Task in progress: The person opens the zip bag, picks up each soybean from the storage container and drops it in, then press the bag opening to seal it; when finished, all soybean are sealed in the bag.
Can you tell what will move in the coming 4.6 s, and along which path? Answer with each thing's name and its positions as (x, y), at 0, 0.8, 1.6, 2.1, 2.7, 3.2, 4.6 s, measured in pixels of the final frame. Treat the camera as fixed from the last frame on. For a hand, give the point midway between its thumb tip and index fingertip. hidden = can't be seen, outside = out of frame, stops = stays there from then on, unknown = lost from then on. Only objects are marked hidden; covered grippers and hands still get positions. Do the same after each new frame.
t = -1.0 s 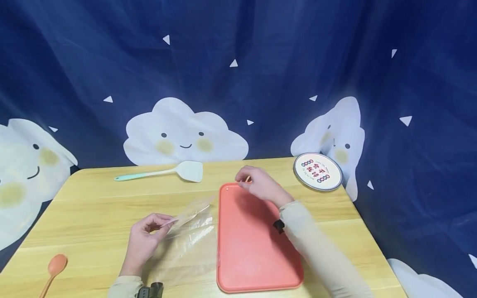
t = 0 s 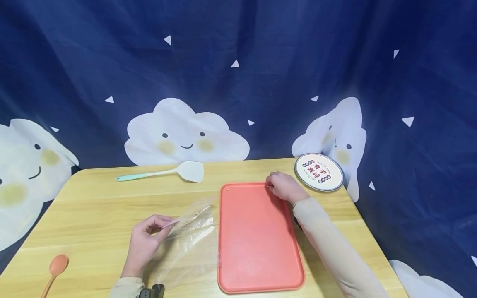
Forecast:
small pale soybean: hidden (269, 184) (244, 192) (225, 200) (203, 203) (196, 207) hidden
right hand: (268, 188) (268, 186) (243, 194) (222, 201) (200, 203) (192, 207) (267, 188)

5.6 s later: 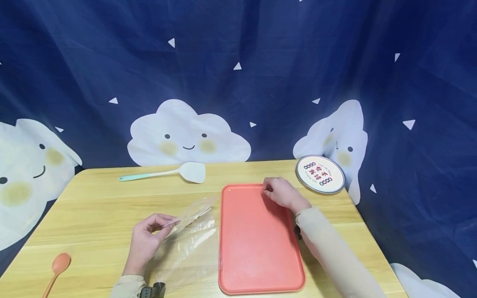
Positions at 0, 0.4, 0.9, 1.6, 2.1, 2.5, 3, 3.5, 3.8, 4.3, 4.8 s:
small pale soybean: (263, 191) (252, 194) (226, 202) (197, 207) hidden hidden hidden hidden hidden hidden hidden
small pale soybean: (230, 190) (230, 190) (230, 190) (230, 190) (230, 190) (230, 190) (230, 190) (230, 191) (232, 192) (234, 188) (218, 194)
right hand: (263, 192) (249, 195) (223, 203) (194, 207) (206, 197) (223, 187) (226, 192) (228, 193) (230, 194) (231, 189) (214, 194)

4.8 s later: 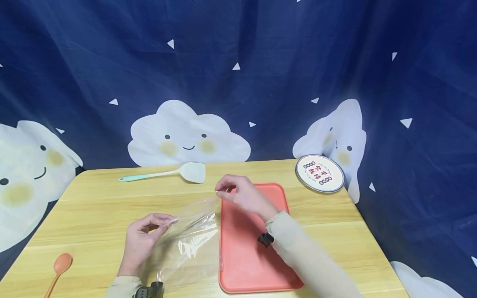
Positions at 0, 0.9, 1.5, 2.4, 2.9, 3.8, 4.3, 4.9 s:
clear plastic zip bag: (189, 243) (189, 245) (189, 239) (233, 221) (238, 222) (236, 218) (231, 216) (224, 212)
small pale soybean: (218, 194) (196, 208) hidden hidden hidden hidden hidden hidden
left hand: (165, 227) (166, 227) (166, 224) (192, 201) (214, 195) (215, 192) (206, 190) (184, 186)
right hand: (214, 194) (193, 208) (216, 199) (262, 183) (230, 189) (223, 192) (232, 187) (255, 183)

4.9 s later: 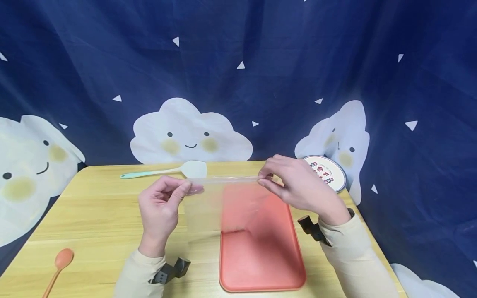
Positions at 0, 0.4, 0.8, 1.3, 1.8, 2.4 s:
clear plastic zip bag: (227, 210) (222, 211) (210, 214) (188, 221) (178, 222) (185, 226)
left hand: (187, 184) (182, 184) (165, 187) (142, 187) (128, 188) (158, 183)
right hand: (258, 182) (265, 183) (258, 191) (234, 184) (220, 199) (206, 191)

